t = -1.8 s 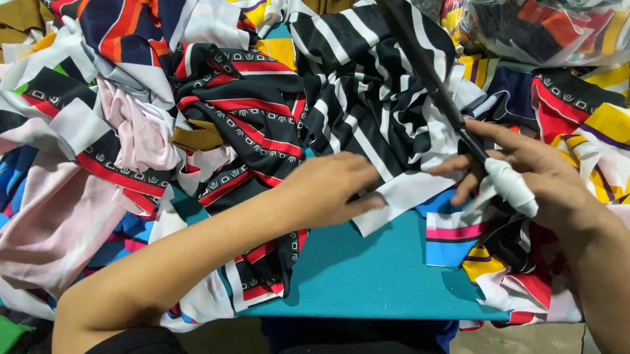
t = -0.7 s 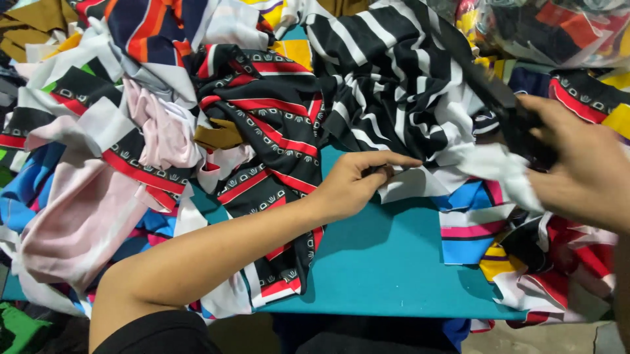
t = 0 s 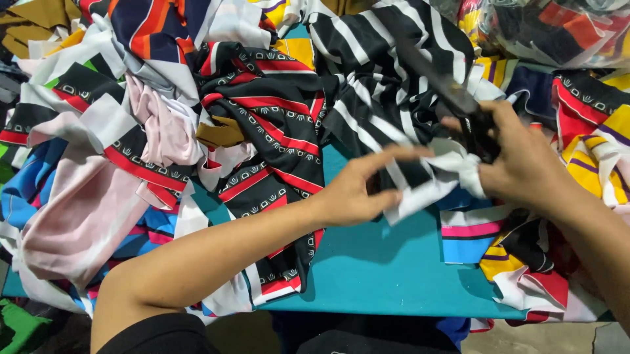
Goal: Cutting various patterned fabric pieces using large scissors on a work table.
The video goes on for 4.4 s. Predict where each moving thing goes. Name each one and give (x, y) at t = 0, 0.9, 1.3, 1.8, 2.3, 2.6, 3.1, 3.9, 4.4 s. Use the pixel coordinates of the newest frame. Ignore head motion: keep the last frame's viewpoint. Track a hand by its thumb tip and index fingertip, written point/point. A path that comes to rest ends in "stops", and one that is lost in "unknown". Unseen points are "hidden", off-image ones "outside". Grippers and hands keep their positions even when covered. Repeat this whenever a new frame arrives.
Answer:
large black scissors with cloth-wrapped handle: (459, 98) (489, 80) (508, 68) (572, 67) (484, 113) (466, 86) (479, 76) (480, 175) (462, 262)
black and white striped fabric: (396, 98) (413, 110) (405, 93) (405, 91) (393, 89) (392, 85) (389, 82) (397, 90) (400, 87)
left hand: (395, 195)/(426, 155) (398, 63)/(374, 36) (359, 20)/(369, 11) (369, 150)/(356, 146) (381, 161)/(396, 130) (387, 161)/(391, 111) (395, 173)/(415, 170) (385, 147)/(393, 117) (388, 147)/(386, 101)
right hand: (447, 176)/(466, 114) (478, 151)/(511, 99) (477, 144)/(525, 91) (508, 127)/(570, 84) (460, 181)/(475, 117) (464, 165)/(479, 108) (471, 150)/(497, 90) (516, 201)/(485, 226) (503, 332)/(465, 279)

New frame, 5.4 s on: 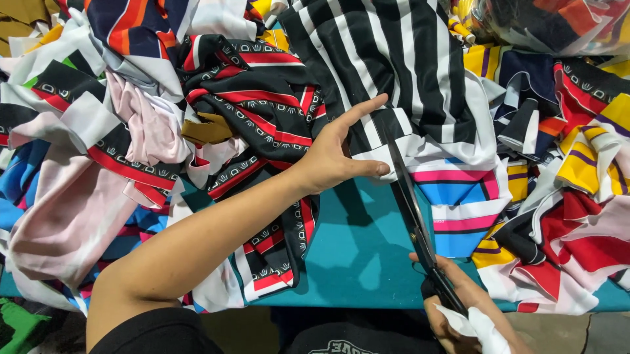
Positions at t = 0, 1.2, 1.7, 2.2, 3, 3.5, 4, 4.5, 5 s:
large black scissors with cloth-wrapped handle: (423, 248) (425, 246) (425, 246) (426, 247) (481, 235) (545, 109) (447, 61) (502, 20) (474, 36)
black and white striped fabric: (389, 79) (384, 81) (383, 81) (385, 84) (385, 79) (385, 76) (369, 76) (388, 70) (386, 83)
left hand: (384, 170)/(384, 100) (387, 179)/(390, 104) (388, 181)/(385, 102) (393, 189)/(387, 104) (372, 143)/(374, 97) (372, 149)/(386, 101) (389, 171)/(404, 129) (394, 171)/(406, 147) (367, 61)/(344, 26)
right hand: (430, 277)/(415, 257) (426, 298)/(421, 257) (426, 299)/(420, 256) (428, 253)/(416, 257) (474, 250)/(497, 241) (546, 187)/(569, 116) (457, 140)/(465, 75) (495, 92)/(532, 42) (481, 110)/(503, 57)

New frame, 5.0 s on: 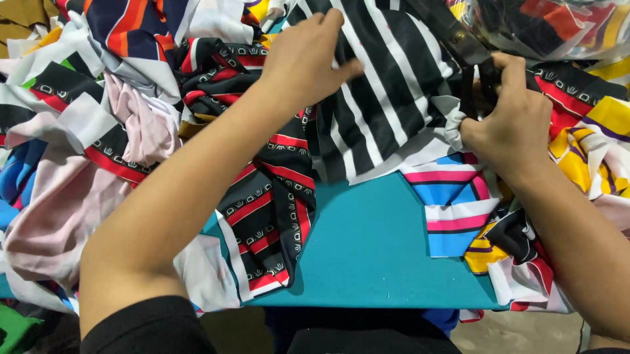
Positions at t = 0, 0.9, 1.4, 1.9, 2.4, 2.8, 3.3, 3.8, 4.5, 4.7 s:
large black scissors with cloth-wrapped handle: (463, 41) (419, 79) (431, 58) (439, 50) (444, 49) (464, 41) (415, 74) (414, 70) (449, 78) (445, 85)
black and white striped fabric: (379, 87) (376, 74) (369, 69) (367, 72) (369, 76) (373, 74) (367, 76) (366, 74) (367, 67) (365, 57)
left hand: (360, 65)/(338, 31) (338, 112)/(319, 118) (346, 111)/(338, 109) (359, 116)/(337, 55) (375, 150)/(370, 76) (364, 131)/(356, 74) (361, 130)/(371, 90) (365, 142)/(396, 127) (366, 99)/(386, 90) (357, 87)/(358, 44)
right hand: (470, 113)/(490, 61) (451, 139)/(451, 89) (454, 127)/(466, 73) (460, 122)/(471, 69) (459, 121)/(473, 67) (460, 109)/(482, 63) (415, 143)/(433, 90) (423, 134)/(438, 85) (415, 146)/(442, 83) (449, 126)/(425, 96)

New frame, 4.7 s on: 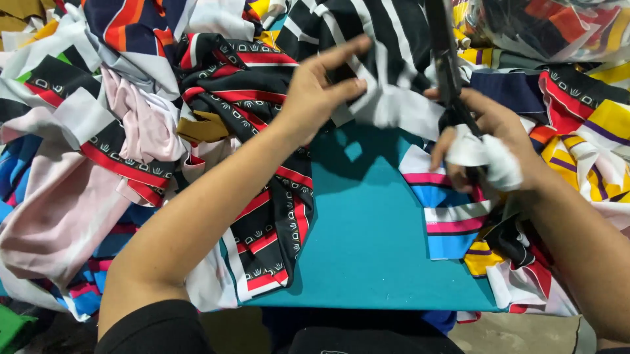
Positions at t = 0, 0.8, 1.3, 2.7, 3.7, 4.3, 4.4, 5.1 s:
large black scissors with cloth-wrapped handle: (450, 87) (422, 131) (412, 137) (418, 137) (417, 136) (414, 138) stops
left hand: (360, 87)/(362, 44) (328, 69)/(356, 59) (336, 51)/(325, 4) (343, 59)/(336, 5) (353, 52)/(353, 9) (369, 76)/(357, 5) stops
right hand: (453, 129)/(429, 97) (461, 180)/(412, 160) (468, 183)/(403, 161) (465, 184)/(414, 160) (456, 190)/(412, 151) (449, 202)/(409, 158) (446, 203)/(406, 160) (428, 188)/(406, 158)

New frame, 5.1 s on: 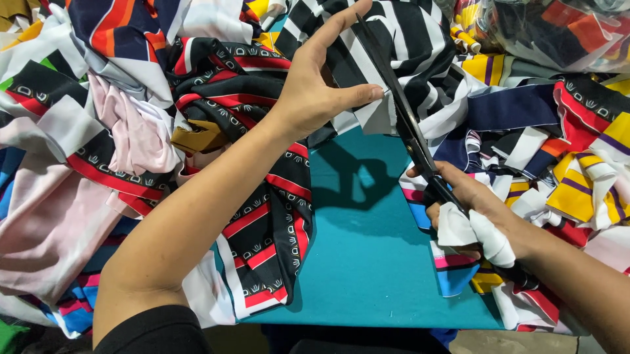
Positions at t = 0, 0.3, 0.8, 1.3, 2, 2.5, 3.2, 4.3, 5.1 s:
large black scissors with cloth-wrapped handle: (418, 152) (418, 153) (418, 153) (416, 152) (407, 158) stops
black and white striped fabric: (381, 61) (381, 61) (380, 63) (379, 61) (378, 63) (375, 66) (373, 67) stops
left hand: (377, 90)/(362, 9) (367, 69)/(365, 13) (377, 87)/(370, 14) (367, 73)/(366, 13) (354, 87)/(345, 24) (362, 106)/(341, 24) (369, 113)/(338, 24) (359, 109)/(339, 26) (358, 104)/(346, 29)
right hand: (436, 204)/(411, 171) (434, 200)/(412, 171) (436, 186)/(415, 173) (456, 227)/(414, 167) (432, 227)/(403, 180) (434, 231)/(403, 181) (428, 226)/(403, 179) (433, 231)/(414, 176) (429, 224)/(409, 180)

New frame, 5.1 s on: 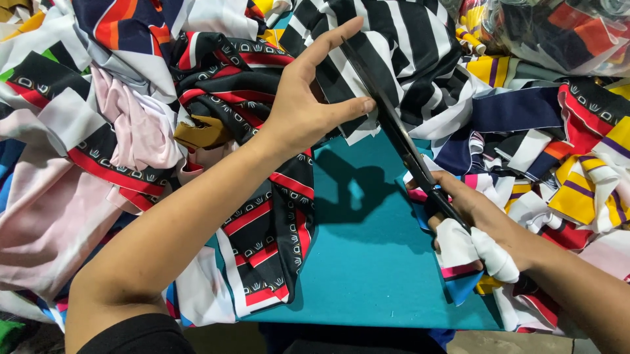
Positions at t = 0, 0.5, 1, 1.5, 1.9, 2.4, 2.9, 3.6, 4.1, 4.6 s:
left hand: (367, 102)/(356, 26) (360, 88)/(357, 26) (367, 102)/(352, 27) (370, 104)/(353, 27) (357, 91)/(348, 27) (372, 109)/(353, 24) (350, 81)/(344, 22) (372, 108)/(345, 21) (359, 92)/(341, 20) (372, 106)/(343, 21)
right hand: (433, 224)/(413, 179) (437, 229)/(417, 174) (431, 220)/(410, 175) (441, 237)/(413, 179) (430, 222)/(410, 174) (432, 223)/(405, 182) (430, 221)/(409, 181) (440, 230)/(428, 170) (436, 224)/(423, 171) (434, 238)/(411, 175)

